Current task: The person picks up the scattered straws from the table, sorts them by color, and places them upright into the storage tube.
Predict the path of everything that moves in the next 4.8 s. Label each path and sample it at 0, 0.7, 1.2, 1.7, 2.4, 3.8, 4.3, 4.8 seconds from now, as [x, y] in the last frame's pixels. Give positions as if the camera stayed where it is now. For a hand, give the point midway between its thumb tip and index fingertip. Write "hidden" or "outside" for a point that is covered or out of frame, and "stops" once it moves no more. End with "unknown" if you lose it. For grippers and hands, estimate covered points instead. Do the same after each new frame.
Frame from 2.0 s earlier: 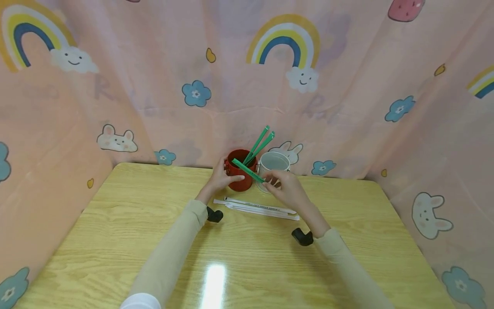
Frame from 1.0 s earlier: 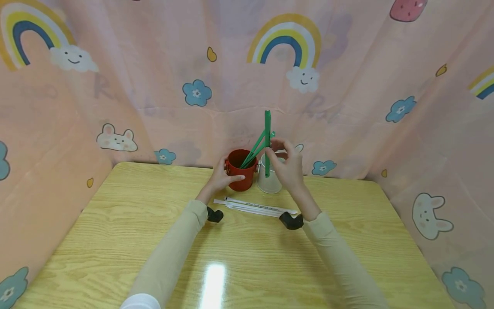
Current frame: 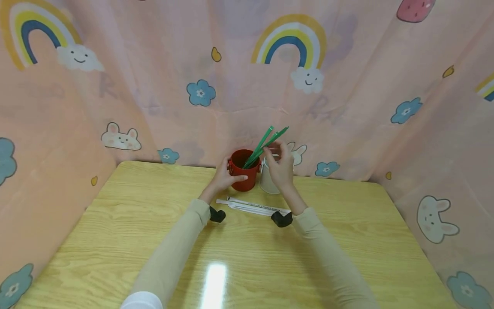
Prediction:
left hand: [248, 166] [249, 165] [249, 165] [248, 165] [235, 179] [268, 205] [263, 203] [260, 201]
right hand: [273, 146] [273, 153] [288, 154] [292, 160] [288, 164] stops

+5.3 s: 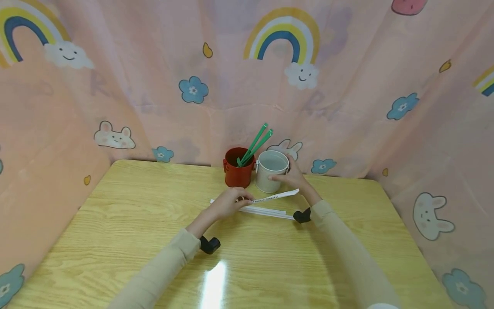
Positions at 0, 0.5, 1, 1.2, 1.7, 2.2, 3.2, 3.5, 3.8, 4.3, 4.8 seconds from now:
white wrapped straw with printed text: [261, 200] [269, 178] [280, 153] [284, 151] [283, 145] [286, 154] [286, 160] stops
left hand: [261, 201] [274, 185] [285, 162] [289, 157] [290, 146] [290, 154] [283, 169] [278, 180] [271, 193] [269, 211] [265, 211]

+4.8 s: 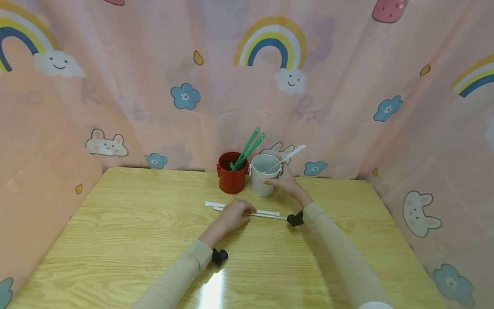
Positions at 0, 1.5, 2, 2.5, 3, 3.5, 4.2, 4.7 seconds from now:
white wrapped straw: [251, 214] [246, 196] [255, 188] [265, 173] [274, 150] [268, 142] [278, 164] [279, 163]
left hand: [259, 214] [255, 196] [265, 187] [275, 170] [280, 151] [276, 142] [280, 155] [277, 169]

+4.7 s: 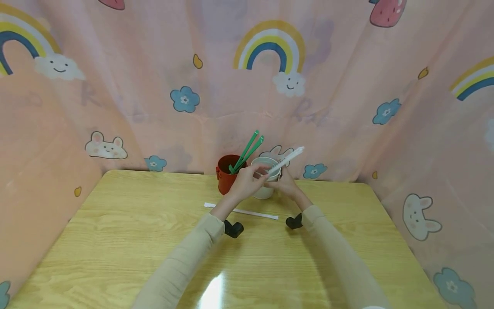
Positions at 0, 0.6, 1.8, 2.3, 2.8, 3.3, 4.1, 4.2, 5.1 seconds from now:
white wrapped straw: [242, 211] [242, 211] [242, 211] [238, 213] [235, 213] [239, 206] [257, 191] [261, 188] [279, 161]
left hand: [276, 172] [263, 190] [252, 208] [248, 213] [245, 213] [248, 205] [264, 193] [268, 190] [286, 161]

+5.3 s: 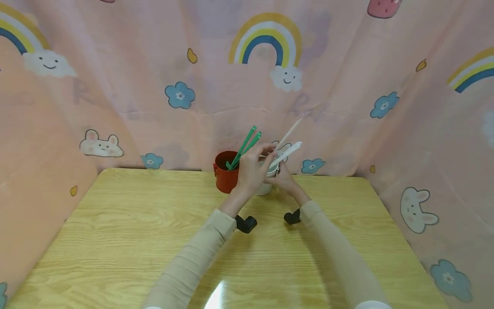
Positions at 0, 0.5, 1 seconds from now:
white wrapped straw: [275, 151] [271, 147] [275, 168]
left hand: [282, 150] [278, 146] [282, 160]

